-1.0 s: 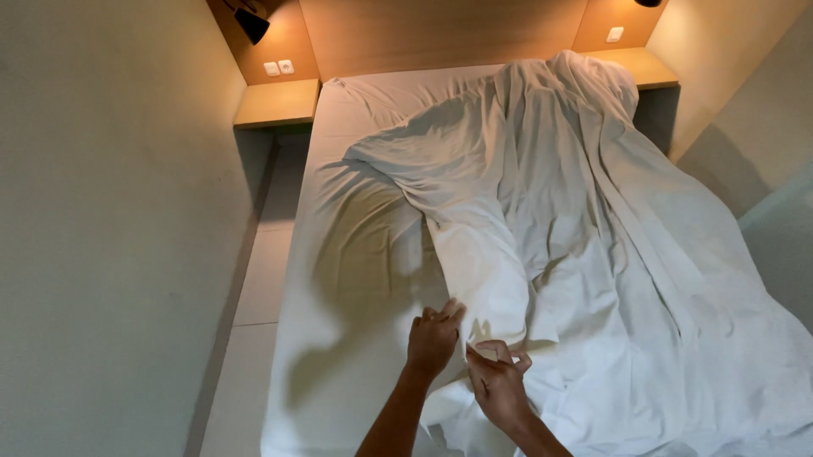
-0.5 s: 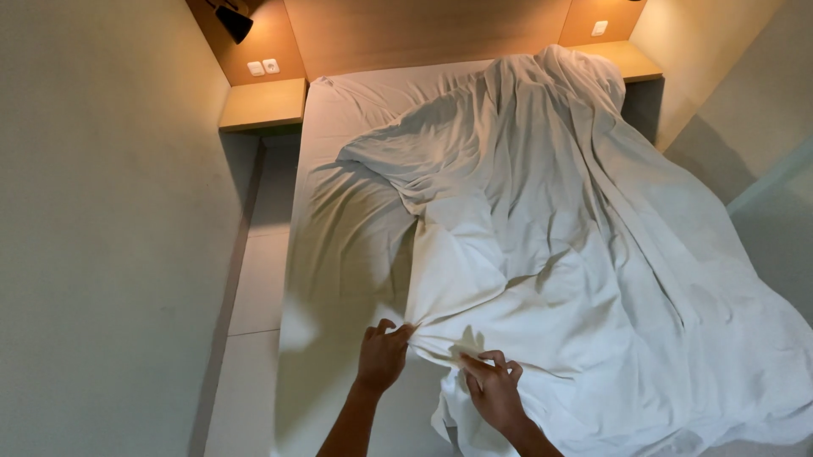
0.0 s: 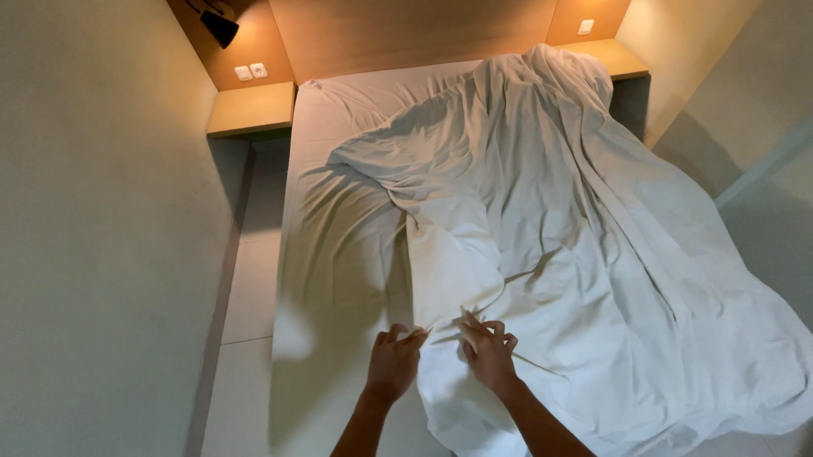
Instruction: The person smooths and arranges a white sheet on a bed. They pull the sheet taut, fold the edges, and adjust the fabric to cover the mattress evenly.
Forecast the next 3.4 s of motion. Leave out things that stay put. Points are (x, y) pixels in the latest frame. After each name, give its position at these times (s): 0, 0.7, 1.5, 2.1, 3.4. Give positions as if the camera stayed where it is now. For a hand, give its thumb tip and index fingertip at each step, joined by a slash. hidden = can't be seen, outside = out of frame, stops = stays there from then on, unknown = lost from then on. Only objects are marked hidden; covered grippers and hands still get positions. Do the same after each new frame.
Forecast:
white top sheet: (556, 248) (547, 217) (526, 217) (528, 219) (502, 223)
left hand: (414, 347)/(424, 334) (421, 324)/(410, 310) (468, 272)/(456, 262) (457, 282)/(453, 274) (429, 222)/(435, 217)
right hand: (467, 347)/(461, 323) (499, 325)/(499, 306) (498, 283)/(501, 264) (504, 275)/(503, 268) (483, 273)/(491, 255)

